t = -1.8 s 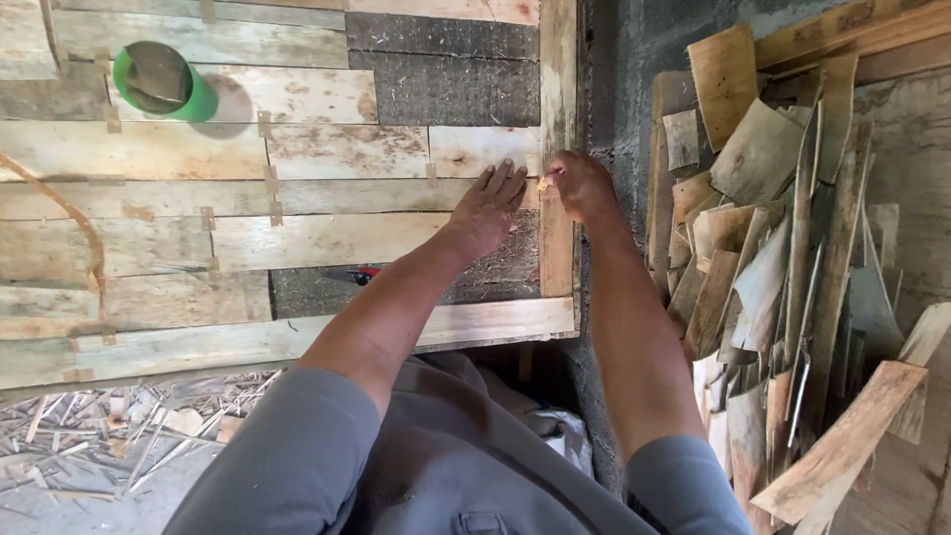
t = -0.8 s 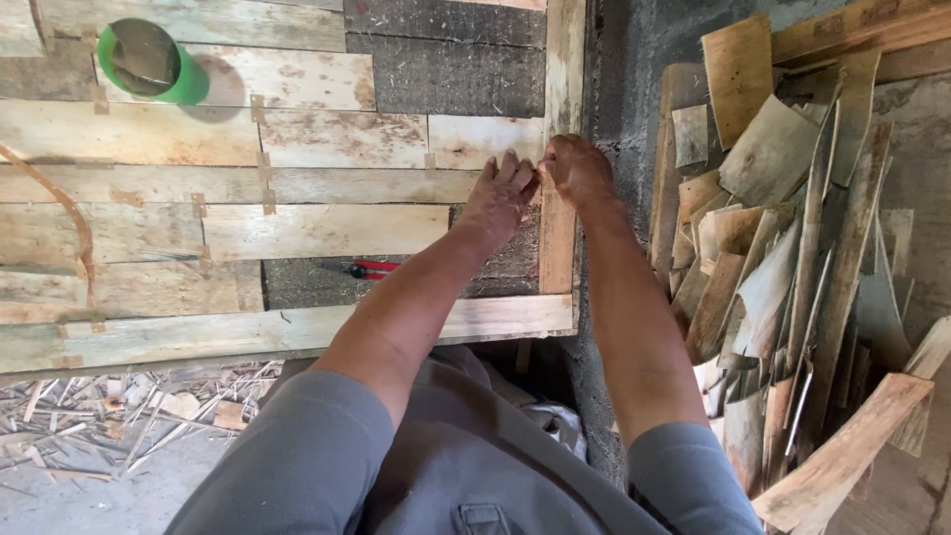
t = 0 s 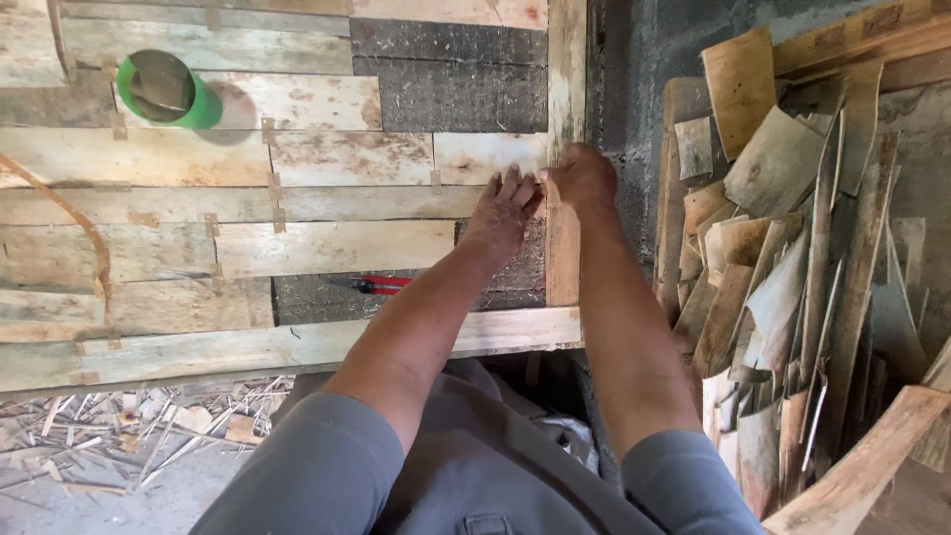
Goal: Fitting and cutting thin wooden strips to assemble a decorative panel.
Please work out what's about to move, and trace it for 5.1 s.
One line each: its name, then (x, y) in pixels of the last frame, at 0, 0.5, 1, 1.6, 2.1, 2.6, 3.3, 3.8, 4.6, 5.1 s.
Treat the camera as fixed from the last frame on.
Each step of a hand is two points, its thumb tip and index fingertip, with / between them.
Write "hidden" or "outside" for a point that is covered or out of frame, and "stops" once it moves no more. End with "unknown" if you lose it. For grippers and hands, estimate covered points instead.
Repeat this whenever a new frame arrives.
left hand: (521, 230)/(541, 188) (518, 233)/(544, 189) (513, 230)/(535, 189) (506, 225)/(536, 187) (505, 224)/(532, 190) (503, 227)/(534, 192) (515, 220)/(533, 184) (370, 332)/(369, 318) (234, 389)/(264, 402) (201, 320)/(214, 320)
right hand: (543, 171)/(565, 171) (539, 176)/(565, 172) (545, 186)/(567, 172) (543, 177)/(568, 173) (571, 158)/(575, 169) (549, 201)/(568, 177) (547, 273)/(565, 246) (551, 257)/(559, 236) (372, 273)/(371, 250) (363, 283)/(362, 264)

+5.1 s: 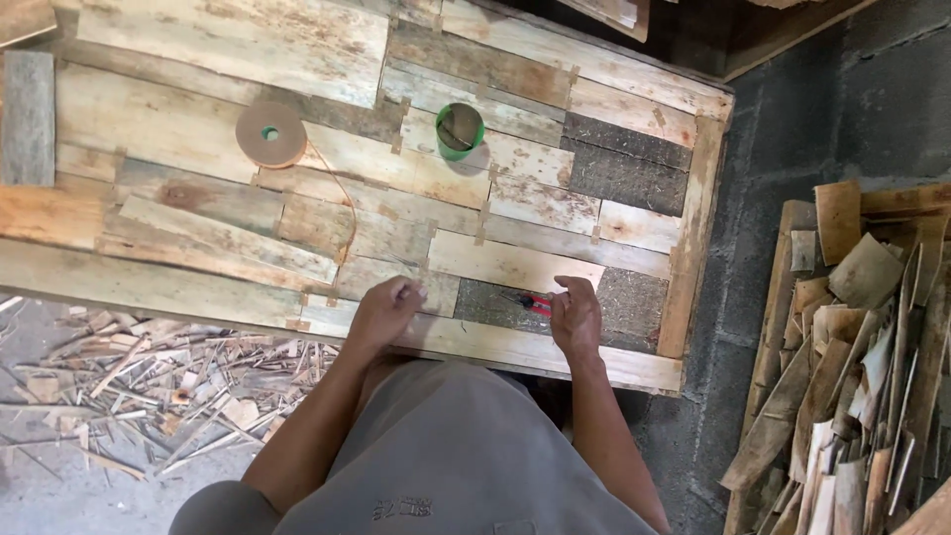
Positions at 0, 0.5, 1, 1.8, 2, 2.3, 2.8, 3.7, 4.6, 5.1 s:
long weathered wood veneer strip: hidden outside outside outside outside outside outside outside (396, 89) (359, 151)
left hand: (425, 295)/(420, 299) (412, 305)/(404, 313) (405, 319)/(405, 329) (405, 319)/(405, 327) (405, 322)/(404, 330) (406, 322)/(405, 332) (406, 320)/(406, 332) (414, 303)/(416, 311) (400, 156)/(398, 146) (387, 183)/(390, 172)
right hand: (553, 293)/(558, 278) (565, 183)/(567, 169) (596, 57)/(596, 41) (623, 25)/(615, 17) (638, 7)/(626, 6) outside (600, 48)/(608, 24) (604, 92)/(588, 46) (485, 243)/(472, 239) (473, 284)/(452, 294)

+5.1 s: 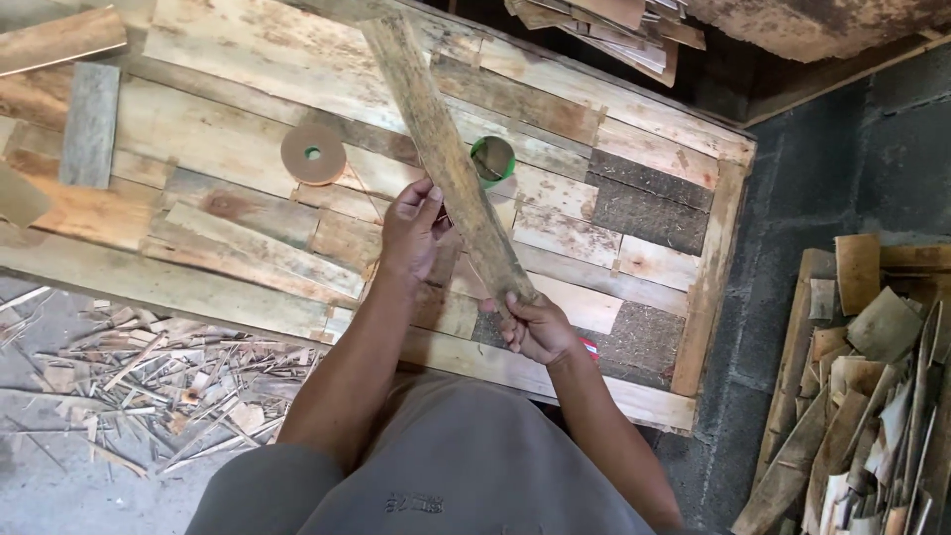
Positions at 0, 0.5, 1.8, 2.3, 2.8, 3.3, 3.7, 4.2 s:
long weathered wood veneer strip: (447, 160) (409, 171) (368, 164) (347, 158) (347, 154) (350, 139) (351, 133) (302, 118)
left hand: (438, 191)/(440, 180) (407, 195)/(420, 189) (388, 192)/(381, 187) (376, 187)/(367, 174) (373, 179)/(364, 174) (364, 179)/(364, 168) (369, 186)/(372, 177) (330, 150)/(327, 143)
right hand: (512, 293)/(490, 302) (484, 301)/(468, 297) (486, 254)/(443, 279) (469, 249)/(456, 254) (461, 254)/(454, 259) (449, 259)/(448, 255) (443, 271)/(436, 258) (458, 276)/(466, 252)

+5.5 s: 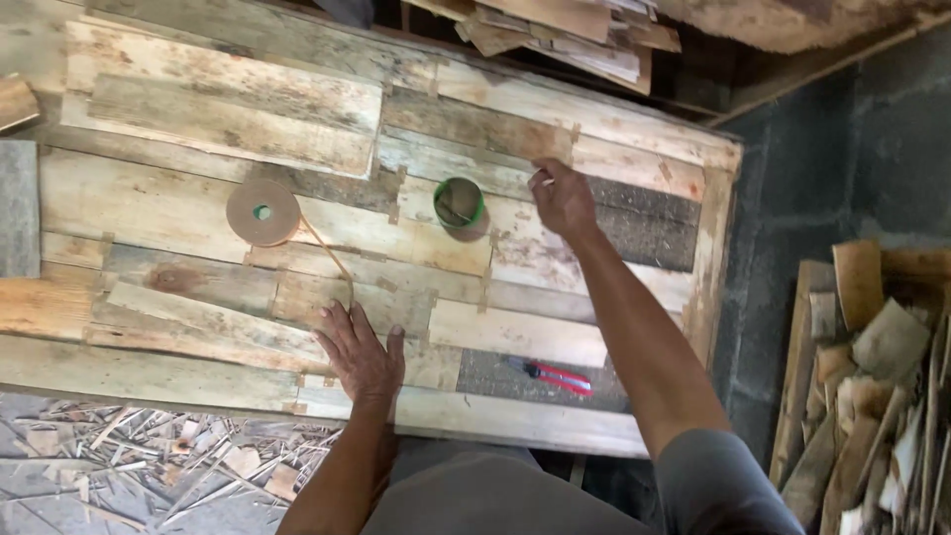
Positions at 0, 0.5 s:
right hand: (540, 184)/(535, 163) (542, 68)/(547, 32)

